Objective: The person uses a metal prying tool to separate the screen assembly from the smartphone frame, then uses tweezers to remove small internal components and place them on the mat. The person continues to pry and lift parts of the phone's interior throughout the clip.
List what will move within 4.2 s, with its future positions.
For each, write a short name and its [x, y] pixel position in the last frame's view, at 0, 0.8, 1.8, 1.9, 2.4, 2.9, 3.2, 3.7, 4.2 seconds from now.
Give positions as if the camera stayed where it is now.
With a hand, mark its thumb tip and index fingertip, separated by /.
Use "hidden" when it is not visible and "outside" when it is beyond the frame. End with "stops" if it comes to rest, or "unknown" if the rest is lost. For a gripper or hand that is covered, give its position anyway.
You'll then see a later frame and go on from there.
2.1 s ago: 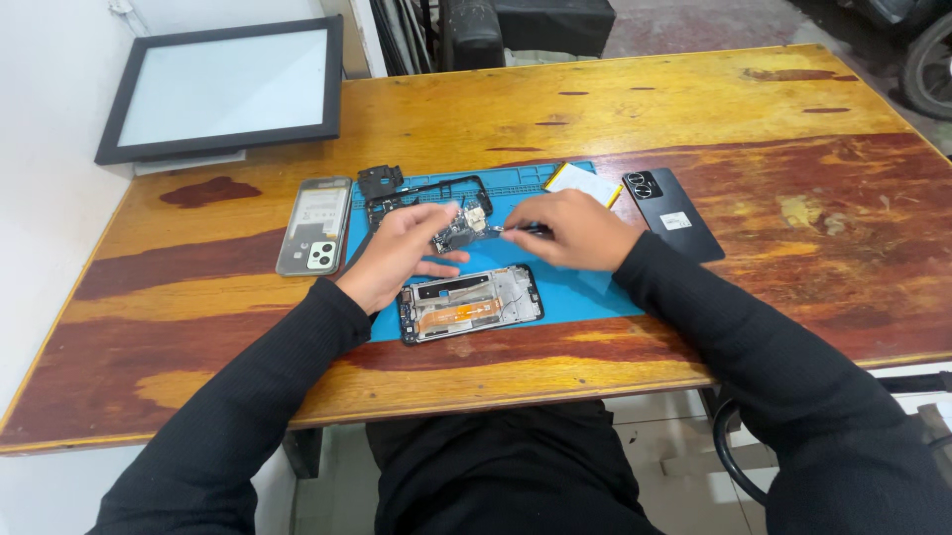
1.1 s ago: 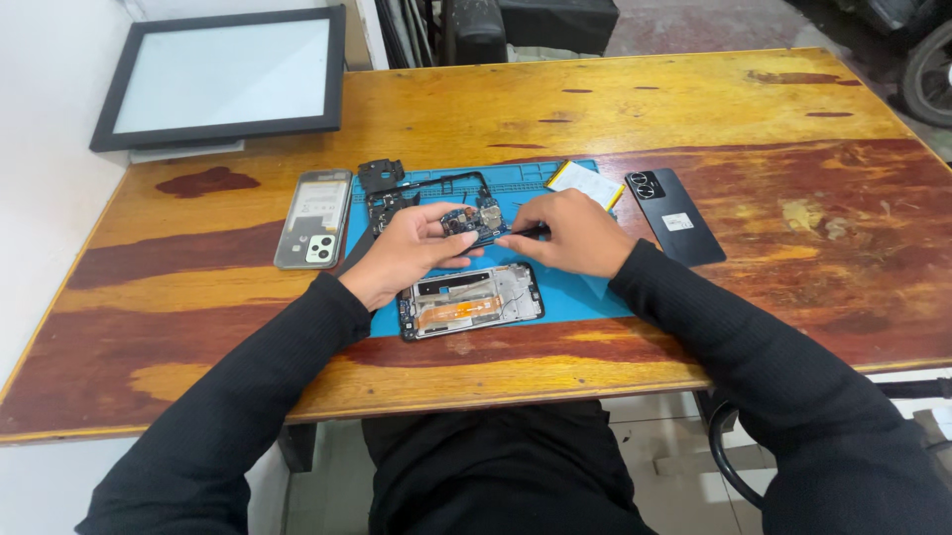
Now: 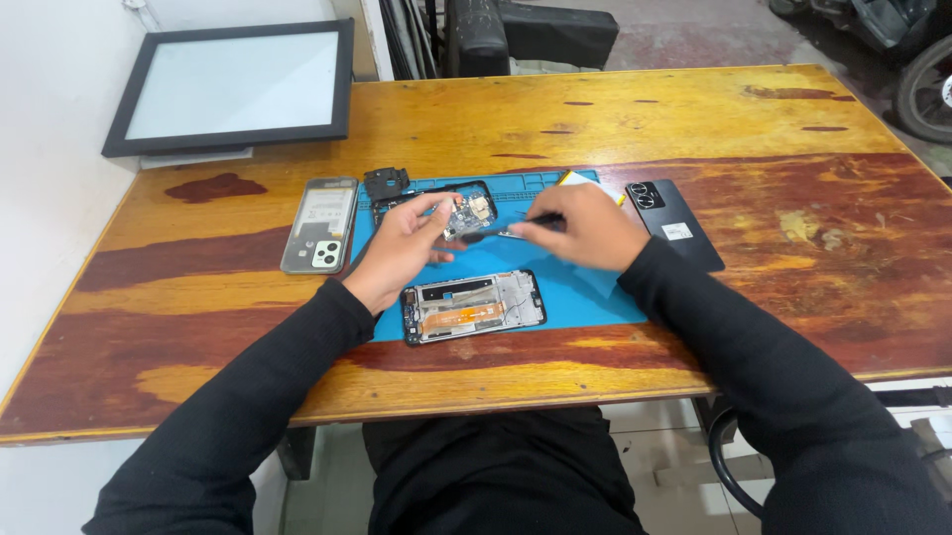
phone circuit board: [469, 215] [467, 216] [454, 206] [451, 202] [462, 214] [453, 199] [448, 194] [477, 220] [441, 196]
small black cleaning brush: [519, 226] [528, 222] [516, 205] [524, 195] [501, 231] [521, 211] [522, 203] [500, 235] [523, 196]
left hand: [448, 207]/[465, 201] [449, 211]/[465, 212] [446, 200]/[458, 201] [441, 198]/[453, 200] [449, 209]/[462, 200] [434, 194]/[448, 188] [433, 191]/[446, 184] [455, 213]/[473, 210] [421, 188]/[438, 185]
right hand: [517, 234]/[535, 228] [531, 234]/[553, 219] [520, 210]/[549, 226] [528, 201]/[544, 204] [505, 238]/[529, 236] [522, 217]/[555, 227] [525, 210]/[557, 217] [500, 241]/[524, 241] [527, 203]/[549, 211]

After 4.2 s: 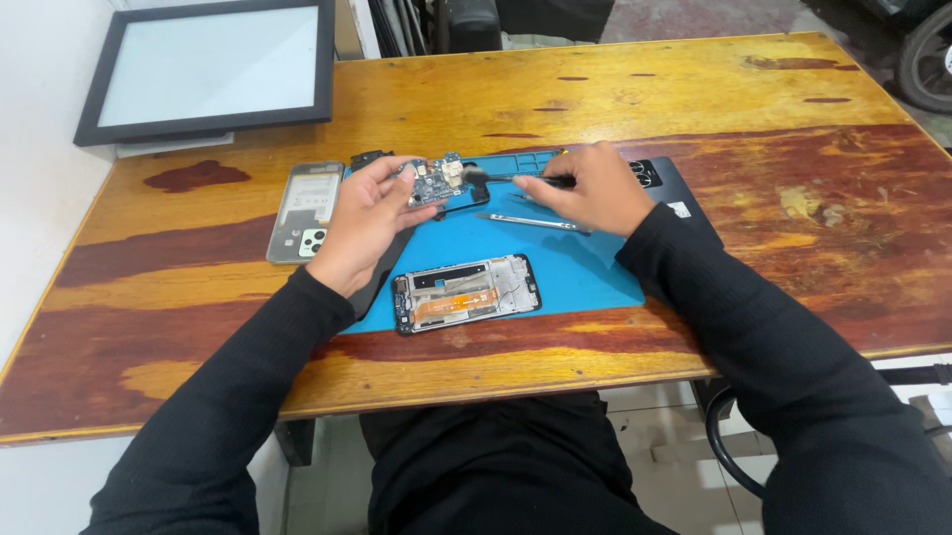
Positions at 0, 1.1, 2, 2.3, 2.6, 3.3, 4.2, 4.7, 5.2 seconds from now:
phone circuit board: [433, 180] [459, 194] [435, 185] [456, 212] stops
small black cleaning brush: [518, 178] [512, 201] [501, 219] [496, 228] [495, 227] [506, 228] [493, 232] [507, 226] [504, 227]
left hand: [412, 171]/[429, 168] [459, 203]/[463, 175] [433, 179]/[444, 176] [454, 196]/[470, 194] [452, 195]/[463, 199] [461, 209]/[462, 196] [453, 203]/[464, 208] stops
right hand: [522, 186]/[544, 194] [510, 212]/[546, 211] [509, 229]/[528, 218] [504, 237]/[527, 228] [501, 236]/[529, 223] [509, 236]/[546, 229] [503, 240]/[534, 234] [509, 232]/[554, 235] [508, 235]/[551, 237]

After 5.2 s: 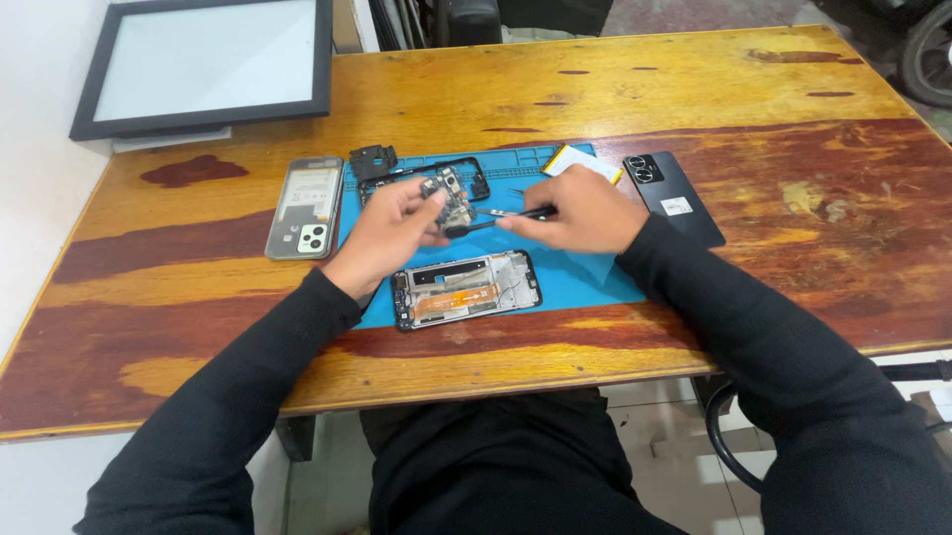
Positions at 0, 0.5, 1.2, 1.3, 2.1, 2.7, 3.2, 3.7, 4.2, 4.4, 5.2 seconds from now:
phone circuit board: [448, 202] [460, 207] [466, 203] [470, 205] [440, 188] [458, 201] [444, 197] [444, 212] [465, 206] [458, 216] [432, 189]
small black cleaning brush: [501, 221] [504, 213] [496, 218] [496, 218] [502, 201] [496, 210] [494, 205] [493, 202] [492, 207] [492, 204] [490, 198]
left hand: [444, 195]/[458, 204] [451, 197]/[462, 204] [474, 240]/[473, 209] [476, 242]/[476, 211] [464, 213]/[453, 190] [465, 221]/[460, 212] [463, 214]/[453, 198] [458, 208]/[439, 218] [460, 211]/[468, 204] [458, 211]/[455, 221] [456, 202]/[440, 188]
right hand: [506, 229]/[549, 231] [510, 221]/[554, 225] [501, 224]/[537, 224] [503, 224]/[538, 223] [506, 211]/[536, 208] [502, 218]/[532, 212] [502, 214]/[531, 209] [500, 208]/[531, 204] [498, 215]/[531, 214] [498, 212]/[527, 207] [497, 208]/[524, 203]

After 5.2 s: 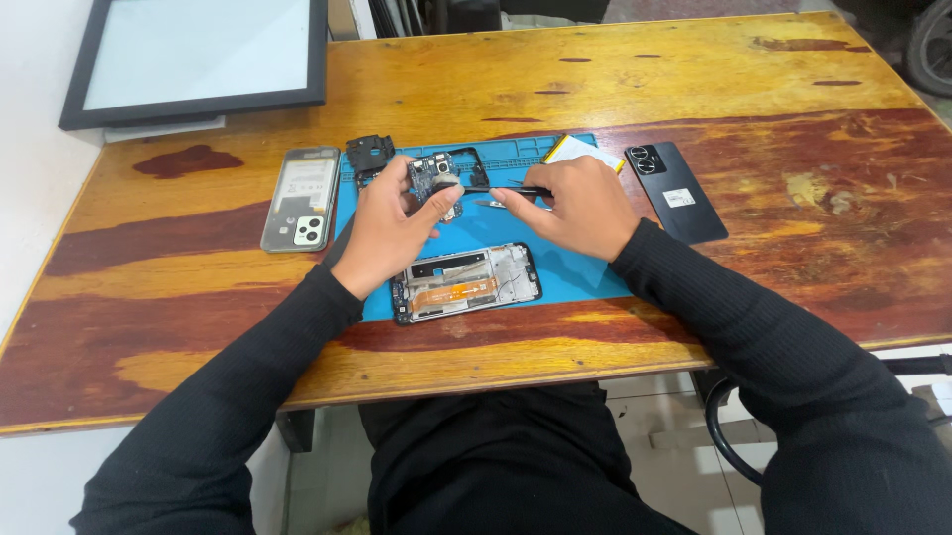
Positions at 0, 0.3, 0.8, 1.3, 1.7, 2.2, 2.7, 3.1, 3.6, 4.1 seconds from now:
phone circuit board: [433, 180] [432, 178] [425, 177] [417, 177] [413, 179] [424, 189] [441, 193] [449, 196] [450, 196] [456, 190]
left hand: [457, 194]/[442, 180] [456, 193]/[437, 182] [459, 190]/[442, 160] [458, 183]/[413, 136] [456, 181]/[428, 178] [458, 184]/[440, 193] [429, 167]/[437, 190] [435, 175]/[436, 196] [450, 185]/[451, 197] [448, 188]/[452, 202]
right hand: [500, 200]/[527, 195] [501, 199]/[529, 197] [501, 197]/[529, 197] [503, 194]/[529, 194] [504, 191]/[532, 195] [503, 194]/[530, 199] [505, 185]/[533, 193] [503, 191]/[531, 201] [500, 194]/[538, 212] [497, 199]/[529, 222]

